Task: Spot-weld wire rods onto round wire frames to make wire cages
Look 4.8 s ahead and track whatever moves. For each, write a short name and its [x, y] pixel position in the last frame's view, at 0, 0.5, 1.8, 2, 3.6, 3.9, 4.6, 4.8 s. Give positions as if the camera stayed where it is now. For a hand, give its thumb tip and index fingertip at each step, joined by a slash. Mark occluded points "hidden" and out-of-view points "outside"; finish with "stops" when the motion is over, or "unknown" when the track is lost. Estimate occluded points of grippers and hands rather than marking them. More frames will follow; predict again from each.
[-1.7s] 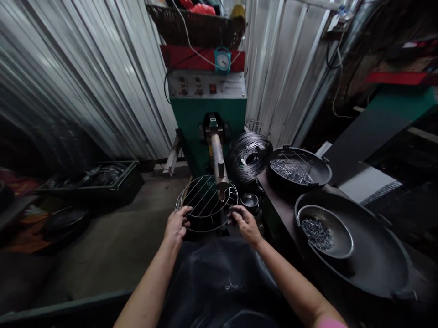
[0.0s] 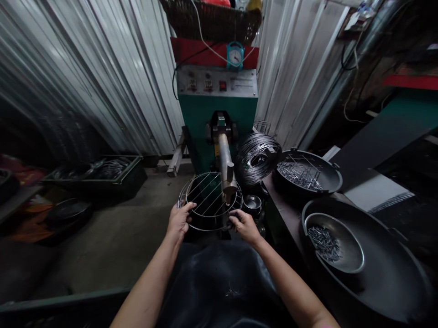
right hand: [229, 217]/[228, 217] [230, 211]/[229, 211] [264, 260]/[257, 254] [264, 258]/[261, 254] [231, 219]/[230, 219] [231, 217]/[231, 217] [232, 212]/[231, 212] [232, 210]/[231, 211]

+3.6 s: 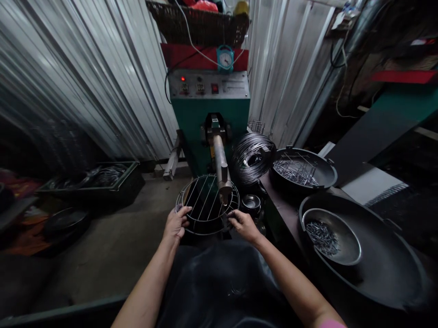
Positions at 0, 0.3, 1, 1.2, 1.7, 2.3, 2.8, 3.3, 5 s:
right hand: [229, 219]/[227, 219] [229, 217]/[228, 217] [229, 212]/[228, 212] [229, 210]/[228, 211] [260, 243]/[255, 238] [241, 224]/[239, 221] [228, 219]/[227, 219] [228, 216]/[226, 216] [236, 218]/[231, 216]

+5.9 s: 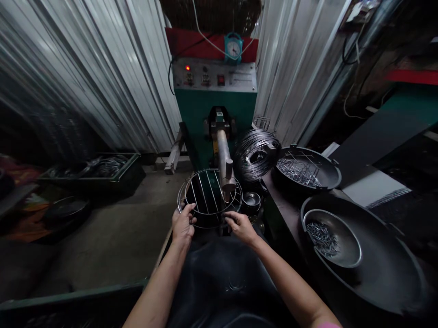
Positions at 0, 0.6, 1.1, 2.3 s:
left hand: [195, 203]/[186, 204] [201, 200]/[192, 202] [200, 197]/[193, 202] [182, 222]/[187, 226]
right hand: [225, 217]/[221, 216] [230, 211]/[228, 211] [229, 208]/[227, 208] [242, 279]/[237, 274]

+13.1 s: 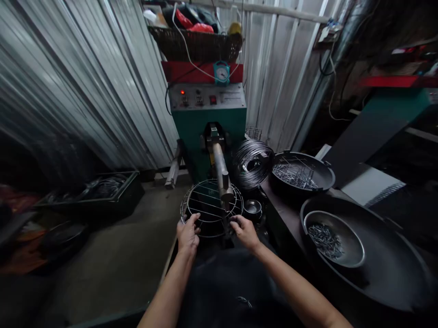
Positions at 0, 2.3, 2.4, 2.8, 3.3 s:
right hand: [231, 222]/[228, 222] [257, 248]/[257, 248] [249, 235]/[246, 234] [238, 217]/[234, 216] [229, 224]/[227, 224]

